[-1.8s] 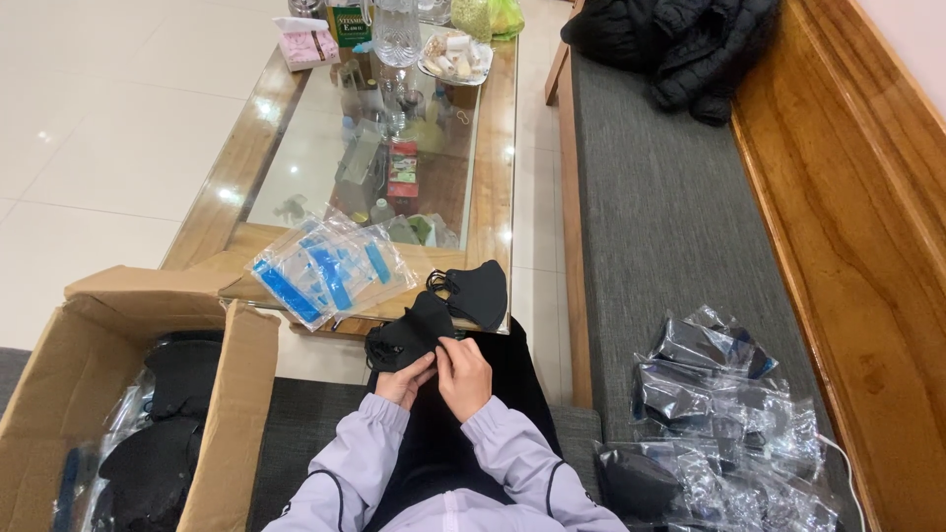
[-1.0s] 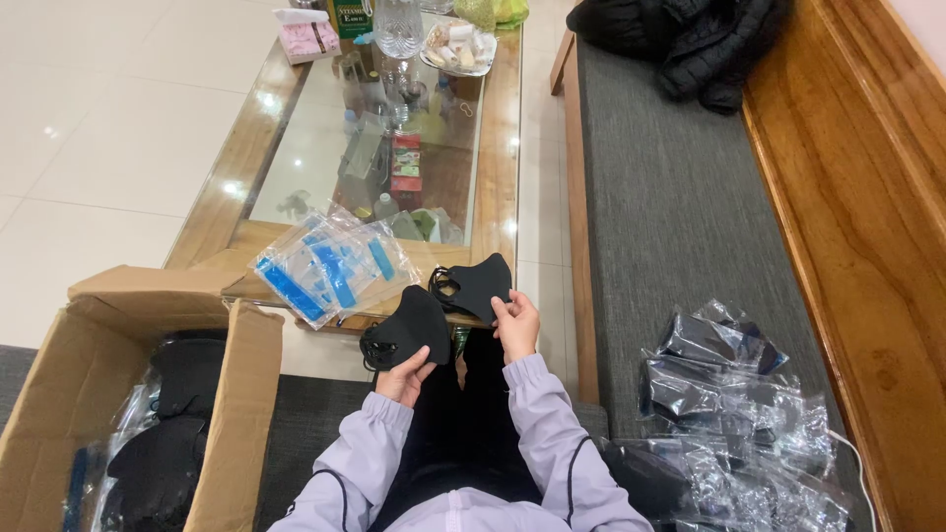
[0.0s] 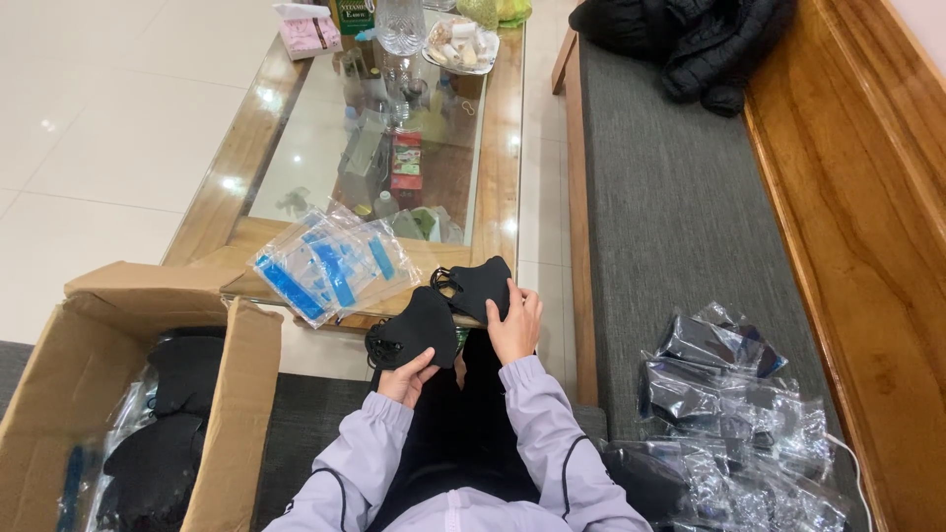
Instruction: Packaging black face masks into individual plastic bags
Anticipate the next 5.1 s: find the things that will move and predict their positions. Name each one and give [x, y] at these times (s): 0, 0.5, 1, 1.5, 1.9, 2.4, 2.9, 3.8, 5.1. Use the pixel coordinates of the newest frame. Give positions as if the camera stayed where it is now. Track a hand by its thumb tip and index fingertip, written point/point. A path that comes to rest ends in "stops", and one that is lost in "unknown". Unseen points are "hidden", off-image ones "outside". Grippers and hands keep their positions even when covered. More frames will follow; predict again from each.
stack of black face masks: [414, 331] [416, 332] [411, 333] [403, 339] [404, 340] [406, 332] [405, 331] [394, 333] [390, 333]
black face mask: hidden hidden hidden [427, 317] [425, 315] [477, 286] stops
left hand: [437, 354]/[421, 338] [436, 352]/[422, 334] [437, 350]/[424, 338] [437, 352]/[425, 338] [439, 351]/[422, 335] [430, 351]/[421, 347] [427, 349]/[418, 348] [424, 351]/[408, 340] [415, 350]/[405, 355]
right hand: [489, 303]/[509, 281] [440, 343]/[456, 304] [437, 345]/[451, 306] [434, 351]/[432, 340] [445, 340]/[444, 332] [495, 297]/[505, 290] [492, 302]/[512, 283] [488, 298]/[497, 283] [488, 296]/[497, 282]

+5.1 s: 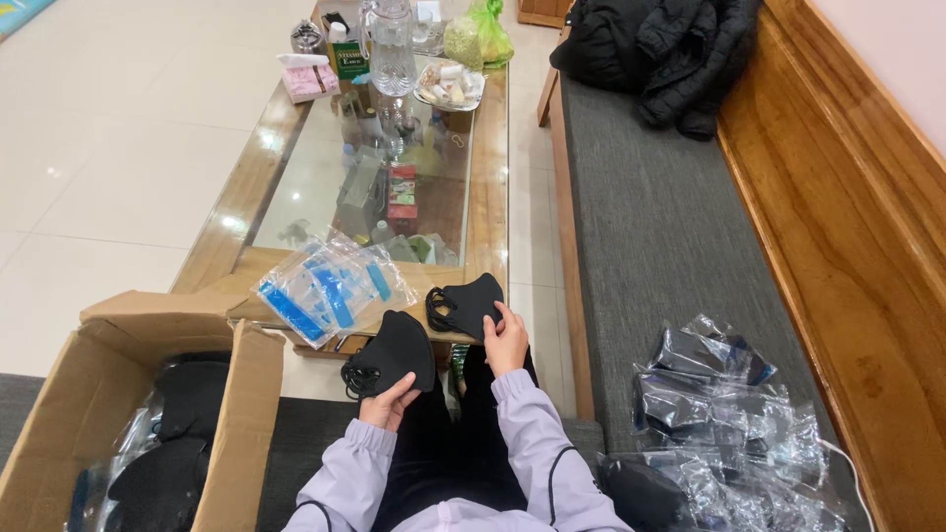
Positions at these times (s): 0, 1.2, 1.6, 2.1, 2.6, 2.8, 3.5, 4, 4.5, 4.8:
stack of black face masks: [392, 356] [415, 358] [413, 358] [406, 356] [404, 356] [405, 357] [405, 352] [405, 350] [427, 341] [426, 342]
black face mask: hidden hidden hidden hidden hidden hidden [446, 314] [474, 301] stops
left hand: [416, 371]/[407, 377] [437, 382]/[428, 361] [439, 383]/[433, 364] [432, 375]/[427, 358] [432, 373]/[428, 359] [431, 372]/[428, 359] [426, 370]/[419, 366] [427, 368]/[418, 376] [446, 359]/[436, 344] [443, 360]/[430, 342]
right hand: [486, 317]/[494, 303] [435, 335]/[442, 307] [435, 339]/[433, 311] [434, 346]/[439, 319] [434, 351]/[436, 324] [433, 352]/[431, 334] [463, 325]/[465, 323] [489, 314]/[504, 307] [488, 312]/[497, 296] [485, 315]/[491, 299]

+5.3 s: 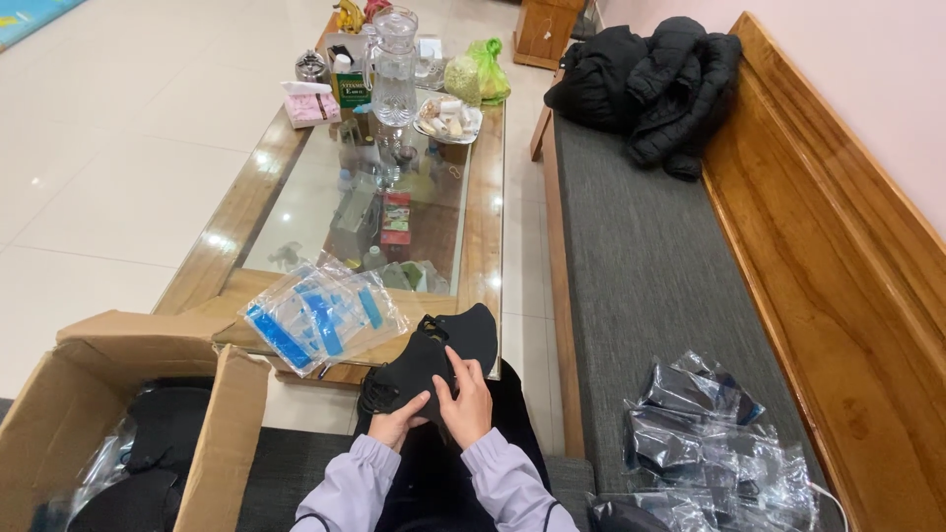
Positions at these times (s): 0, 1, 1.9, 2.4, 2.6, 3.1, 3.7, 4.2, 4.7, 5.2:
stack of black face masks: [411, 375] [402, 379] [393, 385] [395, 379] [397, 379] [396, 378] [406, 381] [420, 380] [417, 387] [407, 386]
black face mask: hidden hidden [418, 362] [456, 336] [468, 335] [465, 334] [466, 323] [462, 311] stops
left hand: [428, 395]/[420, 374] [427, 390]/[411, 377] [426, 395]/[410, 379] [414, 392]/[410, 385] [411, 395]/[407, 391] [410, 392]/[405, 384] [419, 395]/[418, 388] [431, 409]/[427, 393] [432, 413]/[428, 403] [431, 410]/[425, 390]
right hand: [437, 377]/[448, 347] [438, 380]/[441, 351] [424, 392]/[428, 378] [470, 355]/[472, 355] [482, 352]/[484, 349] [481, 351]/[497, 336] [484, 342]/[494, 327] [451, 348]/[449, 326] [452, 354]/[453, 353] [446, 363]/[453, 372]

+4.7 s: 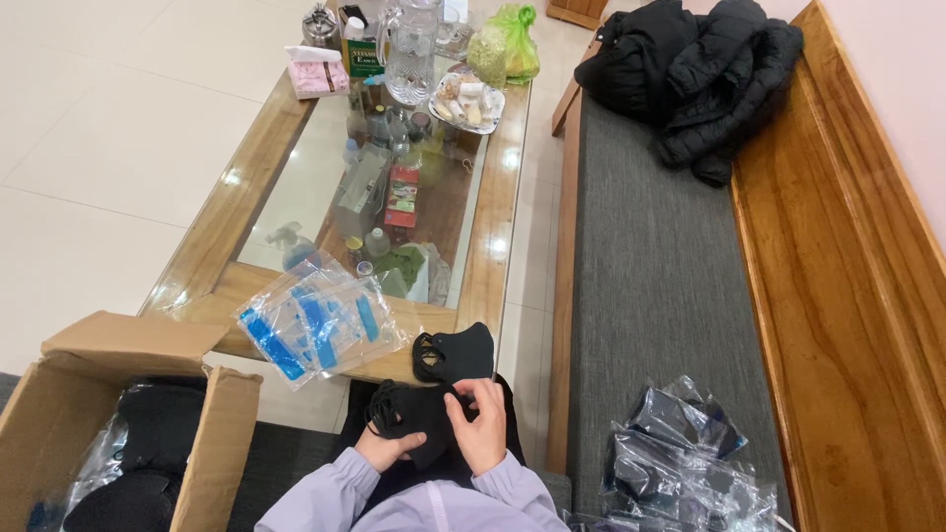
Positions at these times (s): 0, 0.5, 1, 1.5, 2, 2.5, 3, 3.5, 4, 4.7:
stack of black face masks: [412, 417] [402, 409] [359, 402] [367, 401] [381, 389] [400, 397] [408, 406] [406, 411] [406, 410] [383, 395]
black face mask: hidden [421, 398] [462, 363] [463, 359] [467, 357] [473, 350] stops
left hand: [425, 436]/[422, 423] [424, 439]/[420, 412] [375, 421]/[364, 404] [382, 422]/[374, 404] [394, 411]/[385, 393] [412, 416]/[404, 396] [417, 427]/[412, 403] [417, 432]/[414, 413] [418, 428]/[412, 410] [411, 418]/[401, 394]
right hand: [450, 396]/[452, 395] [443, 402]/[449, 410] [477, 371]/[481, 369] [478, 361]/[490, 355] [480, 362]/[505, 346] [437, 378]/[444, 354] [437, 387]/[445, 351] [441, 387]/[443, 362] [446, 388]/[442, 386] [430, 398]/[437, 403]

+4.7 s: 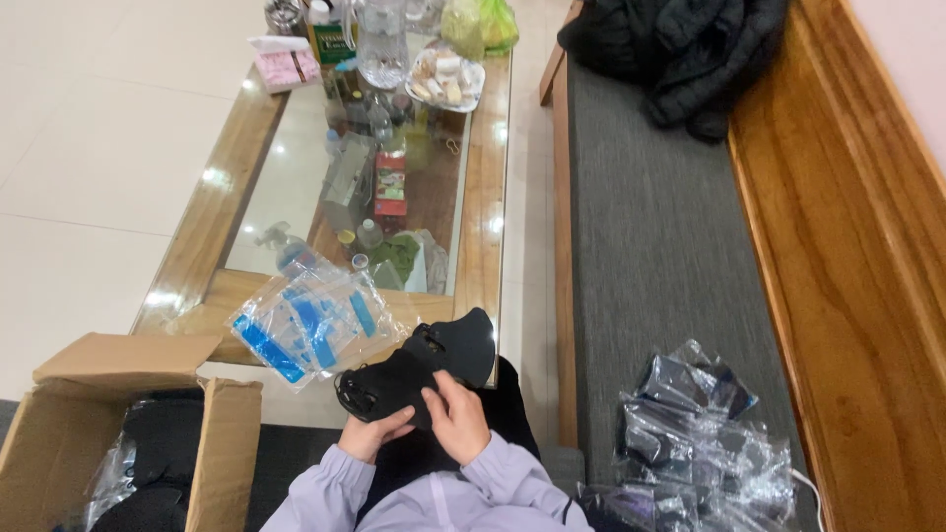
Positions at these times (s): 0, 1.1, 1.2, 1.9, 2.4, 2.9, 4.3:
stack of black face masks: [381, 390] [369, 386] [370, 386] [386, 384] [397, 384] [406, 401] [363, 379]
black face mask: [405, 380] [463, 344] [464, 344] [466, 338] [466, 338] [466, 338] hidden
left hand: [411, 411]/[400, 388] [386, 408]/[377, 391] [386, 409]/[377, 392] [402, 406]/[394, 388] [412, 406]/[402, 385] [422, 421]/[414, 399] [384, 400]/[372, 384]
right hand: [427, 390]/[434, 395] [481, 359]/[495, 340] [482, 361]/[494, 338] [471, 357]/[471, 339] [433, 382]/[439, 345] [440, 373]/[434, 354] [479, 353]/[486, 347]

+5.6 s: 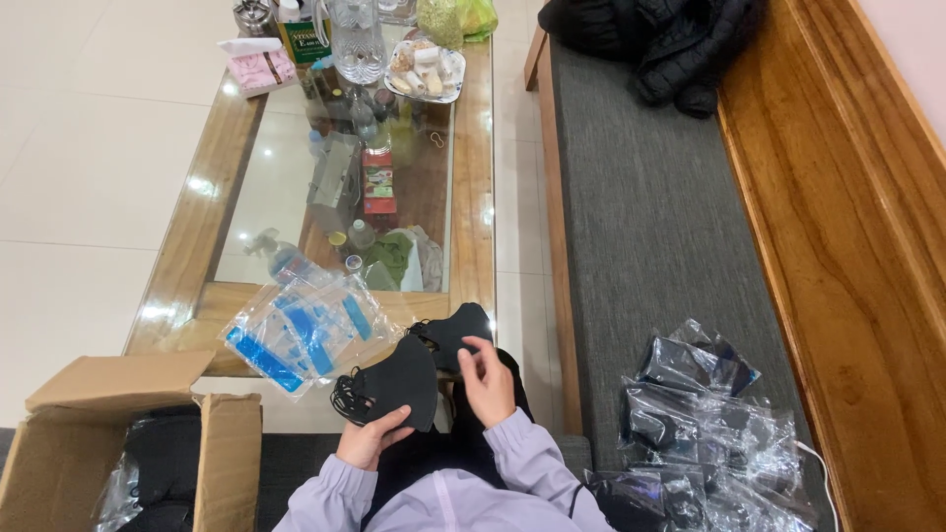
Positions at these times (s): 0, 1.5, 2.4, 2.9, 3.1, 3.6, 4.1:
stack of black face masks: [390, 387] [406, 402] [375, 383] [357, 382] [365, 383] [371, 384] [383, 385]
black face mask: hidden hidden [414, 364] [454, 340] [456, 340] [457, 336] [458, 332]
left hand: [408, 409]/[398, 389] [426, 420]/[418, 404] [400, 407]/[387, 391] [380, 404]/[363, 386] [388, 405]/[375, 391] [392, 407]/[380, 394] [402, 407]/[389, 391]
right hand: [462, 353]/[463, 343] [440, 370]/[439, 374] [442, 370]/[444, 364] [480, 350]/[482, 346] [483, 349]/[485, 344] [466, 361]/[476, 337] [458, 360]/[464, 339]

